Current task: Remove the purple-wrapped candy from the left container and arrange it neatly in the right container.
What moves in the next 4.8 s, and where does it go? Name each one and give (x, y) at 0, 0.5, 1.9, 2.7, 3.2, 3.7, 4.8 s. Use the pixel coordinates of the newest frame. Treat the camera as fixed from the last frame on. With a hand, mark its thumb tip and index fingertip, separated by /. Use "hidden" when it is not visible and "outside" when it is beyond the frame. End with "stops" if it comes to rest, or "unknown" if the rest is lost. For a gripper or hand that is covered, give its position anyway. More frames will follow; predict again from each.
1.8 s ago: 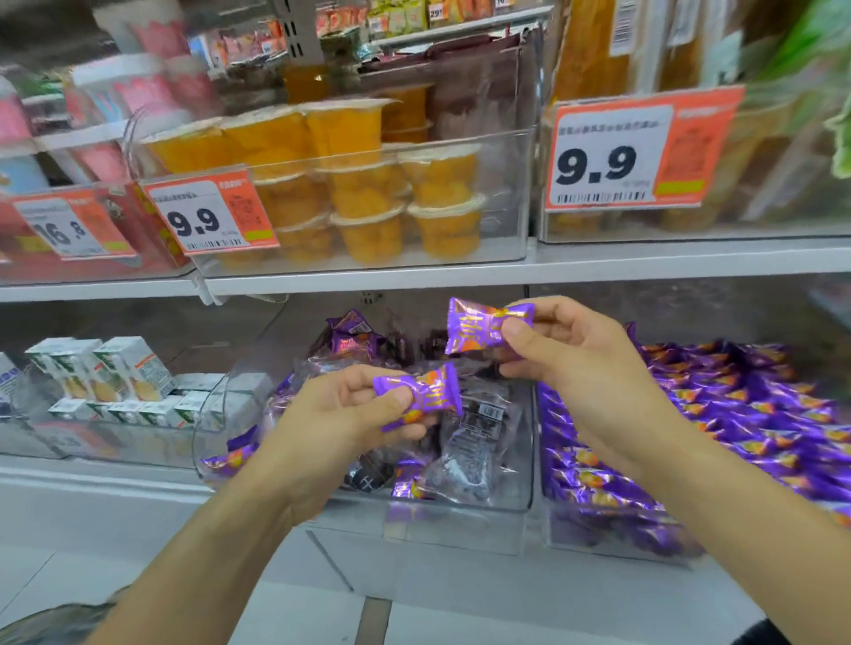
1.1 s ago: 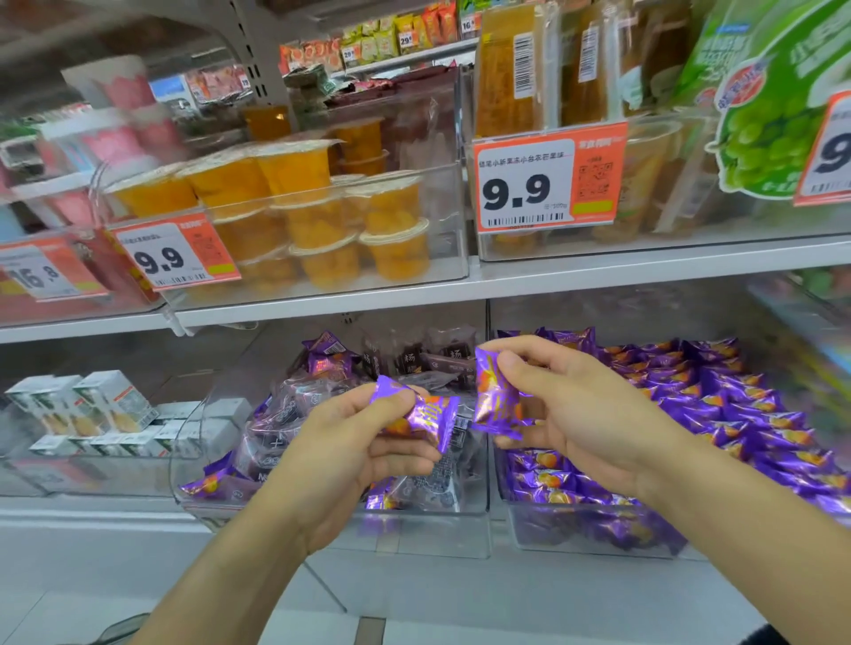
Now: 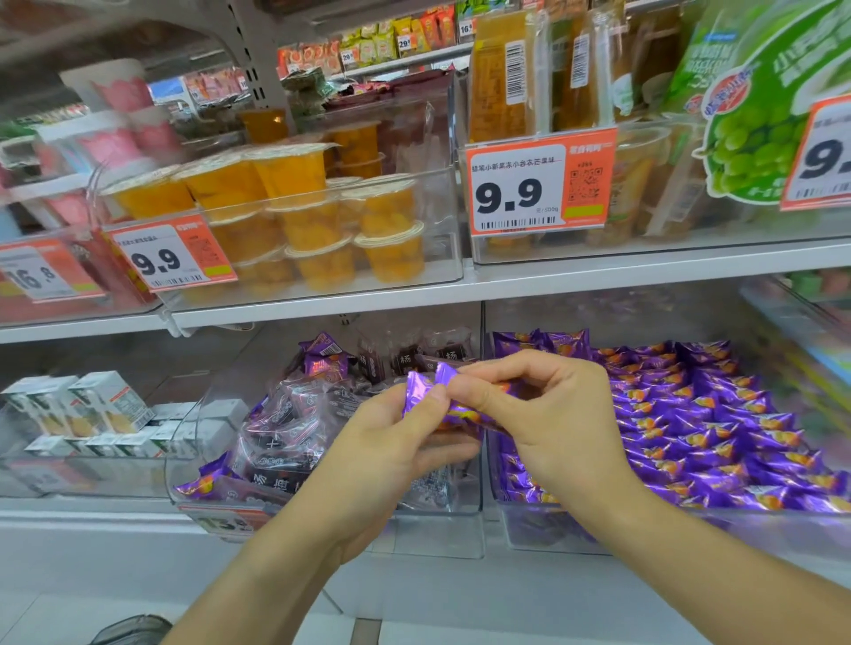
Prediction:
purple-wrapped candy: (423, 399) (446, 422) hidden hidden hidden hidden hidden
purple-wrapped candy: (463, 399) (455, 393) (586, 421) (584, 427) (583, 427) (588, 431) hidden
left hand: (441, 388)/(474, 389) (433, 383)/(467, 384) (503, 464)/(490, 423) (503, 464)/(492, 427) (502, 464)/(495, 432) (503, 466)/(495, 438) (392, 432)/(395, 435)
right hand: (455, 383)/(462, 376) (483, 406)/(475, 370) (587, 447)/(580, 400) (591, 448)/(602, 424) (609, 437)/(605, 424) (602, 444)/(599, 419) (556, 417)/(555, 412)

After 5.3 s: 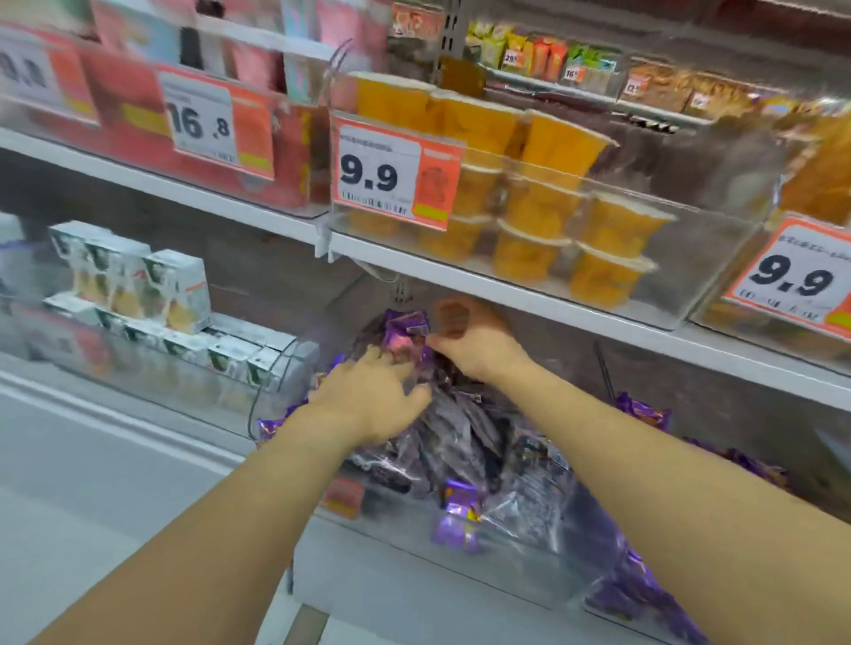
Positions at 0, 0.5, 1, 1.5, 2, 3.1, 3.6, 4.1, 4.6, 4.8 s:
purple-wrapped candy: (408, 323) (412, 329) (434, 350) (564, 445) (660, 468) (680, 450) (708, 450) (787, 443) (702, 531) (698, 536)
purple-wrapped candy: (404, 346) (404, 346) (409, 356) (513, 461) (577, 495) (622, 458) (676, 476) (736, 449) (695, 554) (691, 559)
left hand: (425, 383)/(412, 370) (425, 390)/(420, 362) (419, 351)/(392, 324) (520, 435)/(507, 440) (609, 475)/(616, 494) (646, 423)/(649, 434) (662, 419)/(686, 438) (682, 500)/(644, 444) (634, 535)/(624, 482) (637, 537)/(625, 484)
right hand: (425, 341)/(433, 321) (401, 356)/(401, 320) (421, 374)/(428, 337) (559, 449)/(546, 426) (668, 527)/(654, 464) (684, 491)/(667, 440) (708, 502)/(680, 433) (767, 486)/(749, 427) (697, 573)/(699, 527) (692, 581)/(688, 526)

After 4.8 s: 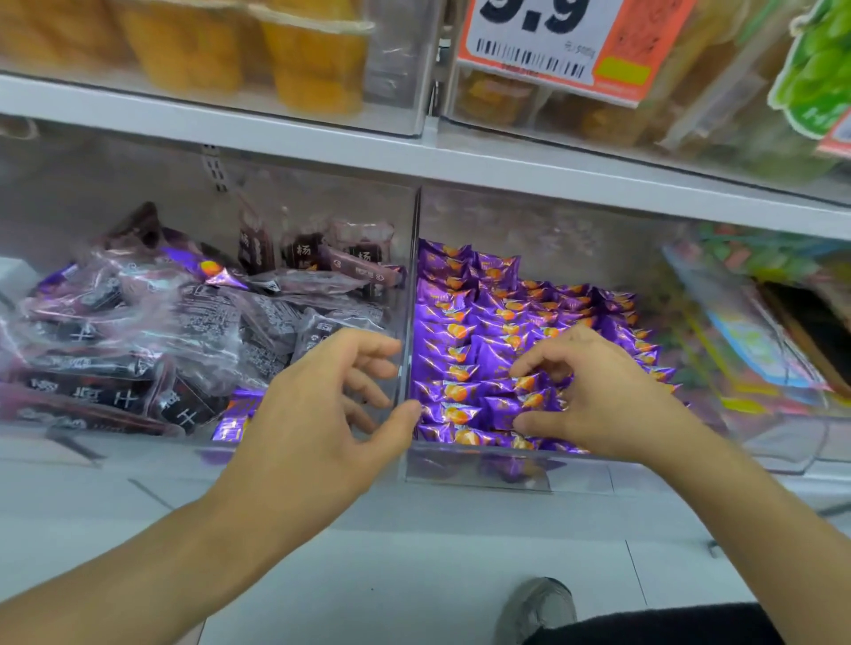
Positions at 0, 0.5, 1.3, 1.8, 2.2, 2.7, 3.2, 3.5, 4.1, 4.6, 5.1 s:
purple-wrapped candy: (205, 267) (205, 267) (205, 267) (205, 267) (205, 267) (211, 274) (11, 231) outside outside outside outside
purple-wrapped candy: (56, 278) (56, 278) (56, 278) (56, 278) (56, 278) (56, 278) (56, 278) (56, 278) (56, 278) (59, 294) (56, 296)
left hand: (420, 410)/(407, 354) (421, 412)/(406, 359) (419, 413)/(409, 359) (418, 410)/(406, 357) (410, 395)/(400, 357) (202, 291)/(212, 242) outside outside outside outside outside
right hand: (511, 430)/(510, 377) (528, 378)/(531, 381) (533, 437)/(538, 408) (528, 422)/(536, 405) (531, 404)/(546, 385) (221, 363)/(216, 323) (7, 274)/(9, 231) (97, 258)/(88, 233) (18, 251)/(29, 265) (61, 296)/(52, 288) (52, 284)/(46, 285)

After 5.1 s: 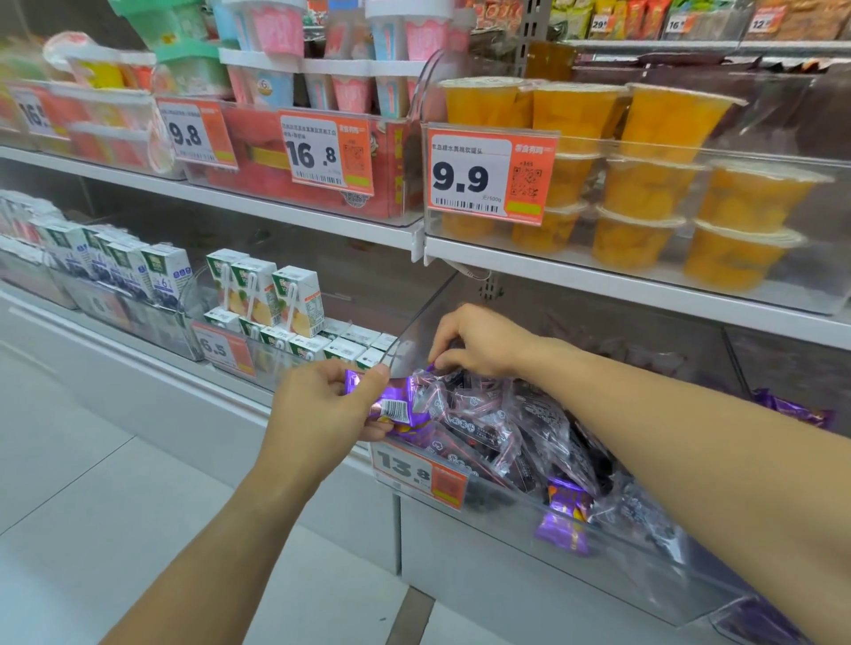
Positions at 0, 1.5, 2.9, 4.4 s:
purple-wrapped candy: (383, 396) (797, 474) outside outside
purple-wrapped candy: (433, 371) outside outside outside
left hand: (385, 365)/(379, 392) (810, 513)/(816, 427) outside (786, 572)/(767, 493)
right hand: (436, 363)/(432, 363) outside outside outside

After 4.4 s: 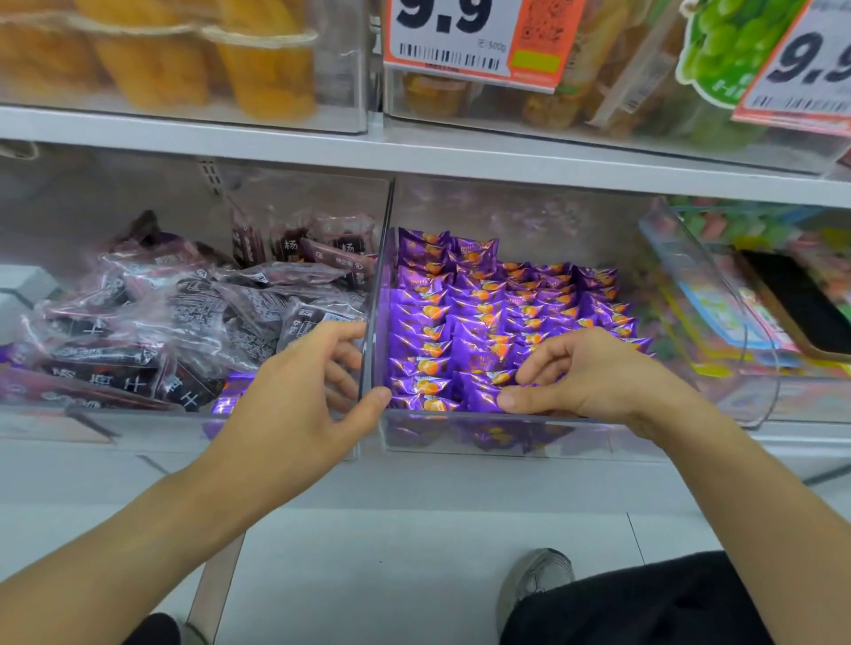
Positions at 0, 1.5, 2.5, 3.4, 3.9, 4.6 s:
purple-wrapped candy: hidden hidden outside outside outside (305, 299)
purple-wrapped candy: hidden hidden hidden outside outside (360, 300)
left hand: (389, 391)/(377, 328) (388, 392)/(376, 335) outside outside outside (347, 282)/(364, 291)
right hand: (495, 404)/(518, 388) (508, 347)/(540, 343) outside outside outside (409, 282)/(410, 312)

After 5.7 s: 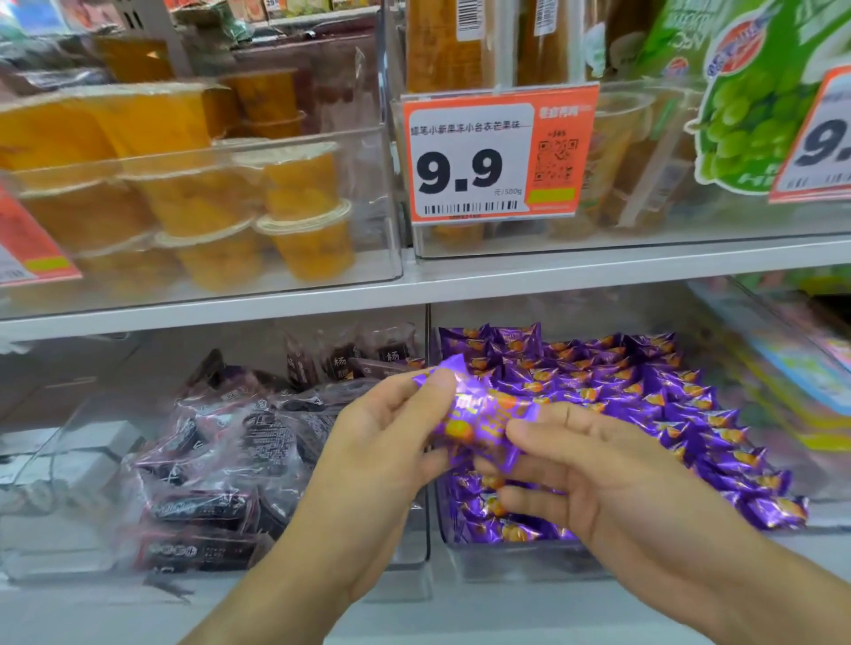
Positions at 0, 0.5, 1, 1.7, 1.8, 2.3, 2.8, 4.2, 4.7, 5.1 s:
purple-wrapped candy: (459, 399) (461, 426) (573, 331) (570, 344) (569, 344) (568, 342) (569, 342) (565, 350) (556, 348) (559, 347)
purple-wrapped candy: (495, 426) (486, 457) (592, 336) (574, 333) (573, 332) (571, 330) (571, 329) (564, 333) (554, 332) (556, 330)
left hand: (447, 387)/(468, 387) (480, 395)/(484, 384) (459, 427)/(434, 386) (454, 434)/(429, 403) stops
right hand: (508, 443)/(511, 436) (468, 503)/(505, 400) (557, 362)/(573, 323) (569, 364)/(576, 317) (564, 359)/(580, 316) (564, 358)/(581, 327) (580, 333)/(577, 324) (567, 348)/(569, 317) (559, 356)/(565, 341) (563, 356)/(570, 341)

